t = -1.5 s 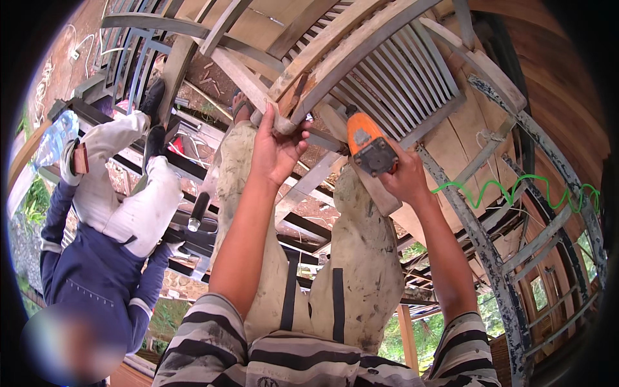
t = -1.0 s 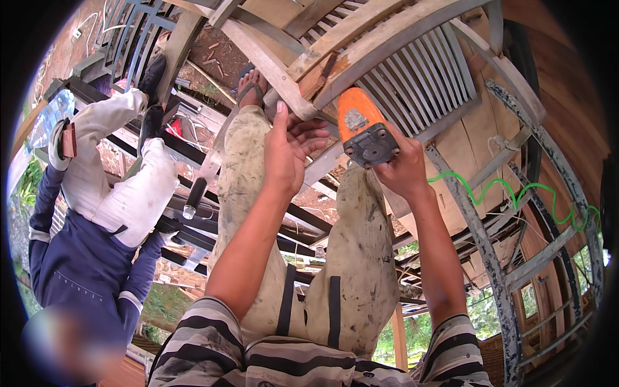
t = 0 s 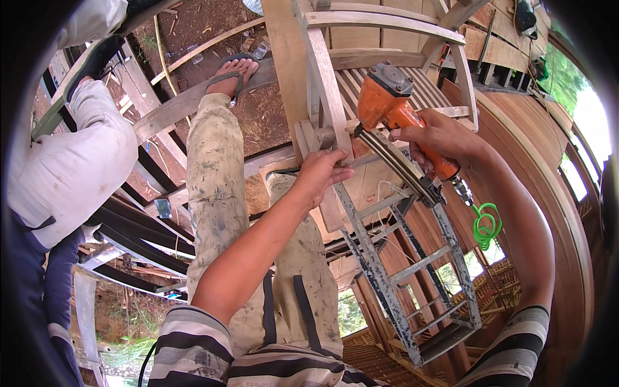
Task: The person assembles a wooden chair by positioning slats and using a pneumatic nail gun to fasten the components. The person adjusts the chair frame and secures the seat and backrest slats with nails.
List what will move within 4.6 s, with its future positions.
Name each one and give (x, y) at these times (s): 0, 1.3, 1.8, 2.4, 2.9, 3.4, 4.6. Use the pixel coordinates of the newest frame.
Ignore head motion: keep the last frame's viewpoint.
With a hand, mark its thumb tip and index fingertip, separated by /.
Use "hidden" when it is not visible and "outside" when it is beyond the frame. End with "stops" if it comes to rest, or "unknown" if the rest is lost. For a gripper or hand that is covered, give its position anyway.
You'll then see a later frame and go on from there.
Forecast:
orange pneumatic nail gun: (399, 121) (407, 117) (408, 117) (434, 121) (433, 131) (382, 209) (365, 166)
slatted wooden chair: (382, 92) (386, 90) (386, 90) (384, 93) (378, 98) (393, 109) (393, 110)
green coiled air hose: (486, 224) (501, 213) (503, 212) (497, 224) (481, 226) (440, 249) (446, 242)
left hand: (345, 152)/(348, 158) (337, 141)/(317, 137) (331, 149)/(317, 140) (349, 138)/(349, 152) (345, 135)/(344, 150) (335, 127)/(340, 155) (333, 132)/(325, 154)
right hand: (394, 135)/(411, 148) (405, 130)/(420, 141) (407, 131)/(424, 143) (430, 143)/(440, 154) (432, 159)/(433, 158) (372, 224)/(379, 211) (364, 191)/(374, 188)

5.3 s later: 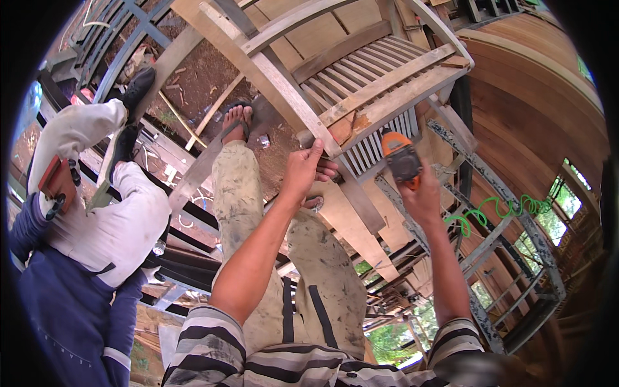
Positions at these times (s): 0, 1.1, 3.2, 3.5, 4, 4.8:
orange pneumatic nail gun: (400, 159) (357, 89) (398, 87) (426, 96) (416, 96) (460, 122)
slatted wooden chair: (363, 87) (342, 72) (352, 84) (354, 77) (338, 56) (349, 69)
green coiled air hose: (495, 210) (497, 125) (499, 178) (539, 171) (535, 162) (535, 203)
left hand: (318, 138)/(327, 161) (320, 154)/(312, 139) (311, 154)/(320, 169) (306, 145)/(341, 150) (267, 110)/(315, 115) (334, 125)/(285, 93)
right hand: (399, 176)/(410, 165) (359, 106)/(394, 109) (397, 115)/(413, 113) (420, 127)/(434, 118) (412, 134)/(429, 119) (450, 157)/(459, 140)

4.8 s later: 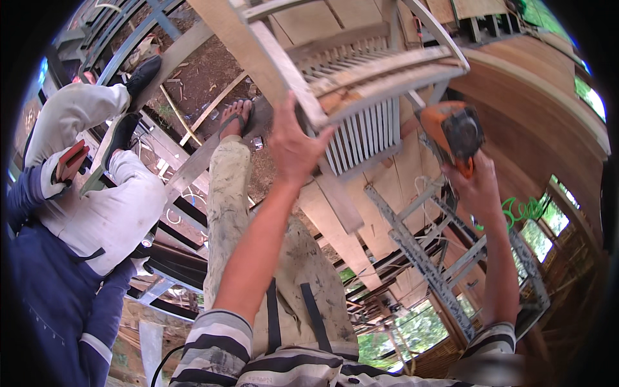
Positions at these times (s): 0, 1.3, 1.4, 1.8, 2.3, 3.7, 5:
orange pneumatic nail gun: (453, 134) (342, 52) (342, 53) (336, 49) (321, 50) (314, 48) (372, 50)
green coiled air hose: (520, 210) (509, 100) (504, 95) (490, 77) (477, 64) (459, 59) (501, 110)
left hand: (334, 129)/(291, 94) (326, 138)/(289, 98) (327, 139)/(287, 100) (329, 141)/(281, 104) (331, 140)/(281, 103) (331, 139)/(279, 102) (325, 140)/(279, 102)
right hand: (441, 165)/(451, 150) (327, 37)/(368, 64) (328, 39)/(369, 64) (323, 37)/(364, 60) (308, 42)/(360, 62) (301, 40)/(353, 57) (369, 38)/(404, 74)

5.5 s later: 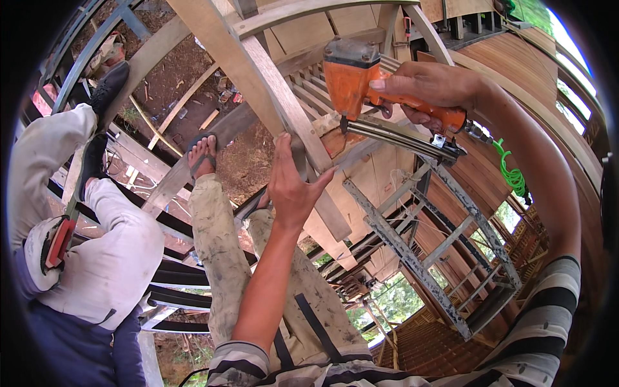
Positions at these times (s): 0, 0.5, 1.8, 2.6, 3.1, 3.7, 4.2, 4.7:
orange pneumatic nail gun: (372, 97) (356, 95) (474, 214) (473, 249) (441, 250) (421, 230) (391, 261) (424, 241)
slatted wooden chair: (324, 92) (326, 85) (340, 83) stops
green coiled air hose: (513, 174) (505, 168) (514, 265) (492, 262) (495, 261) (488, 253) (495, 257) (492, 262)
left hand: (330, 169)/(288, 134) (333, 170)/(290, 133) (231, 278)/(207, 262) (281, 321)/(267, 301) (201, 323)/(202, 322) (192, 335)/(184, 335) (343, 311)/(327, 300) (379, 290)/(372, 281)
right hand: (373, 85)/(399, 113) (353, 89)/(383, 117) (465, 238)/(473, 227) (462, 256)/(462, 251) (446, 254)/(450, 244) (421, 241)/(430, 235) (400, 263)/(404, 256) (426, 251)/(427, 245)

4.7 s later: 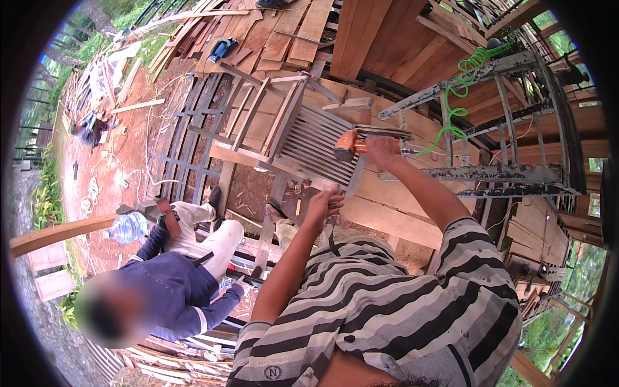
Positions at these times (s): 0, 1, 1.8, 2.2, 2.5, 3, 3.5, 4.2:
orange pneumatic nail gun: (354, 144) (384, 123) (370, 122) (381, 122) (382, 121) (375, 132) (365, 148) (464, 146)
green coiled air hose: (462, 85) (472, 93) (464, 86) (462, 103) (462, 101) (457, 100) (433, 111) (419, 95)
left hand: (330, 189)/(338, 192) (291, 213)/(299, 215) (284, 249)/(277, 248) (308, 257)/(294, 254) (309, 257)/(294, 254) (309, 260)/(294, 257) (332, 225)/(330, 221) (412, 149)/(410, 146)
right hand: (371, 148)/(371, 144) (402, 133)/(403, 128) (384, 133)/(386, 126) (391, 131)/(393, 125) (392, 129)/(393, 122) (387, 138)/(387, 127) (372, 156)/(374, 146) (469, 147)/(459, 141)

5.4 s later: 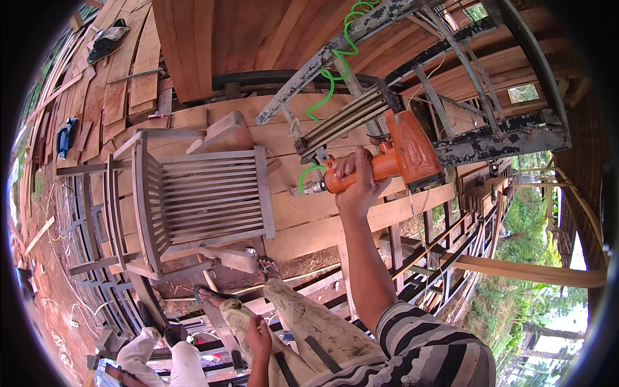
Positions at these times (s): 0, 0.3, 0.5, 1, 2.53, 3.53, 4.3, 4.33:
orange pneumatic nail gun: (387, 150) (383, 151) (379, 153) (371, 147) (213, 240) (213, 271) (143, 311) (136, 306)
green coiled air hose: (337, 63) (335, 63) (335, 65) (336, 60) (302, 101) (374, 63) (452, 5) (449, 8)
left hand: (263, 321)/(260, 318) (274, 335)/(271, 332) (276, 338)/(274, 336) (276, 338)/(275, 336) (244, 335)/(244, 333) (239, 374)/(244, 371) (199, 362)/(212, 350) (200, 361)/(212, 350)
right hand: (357, 150)/(373, 142) (352, 151)/(368, 145) (349, 153)/(364, 139) (343, 147)/(355, 134) (228, 240)/(232, 229) (242, 252)/(235, 246) (178, 300)/(168, 289) (172, 295)/(161, 282)

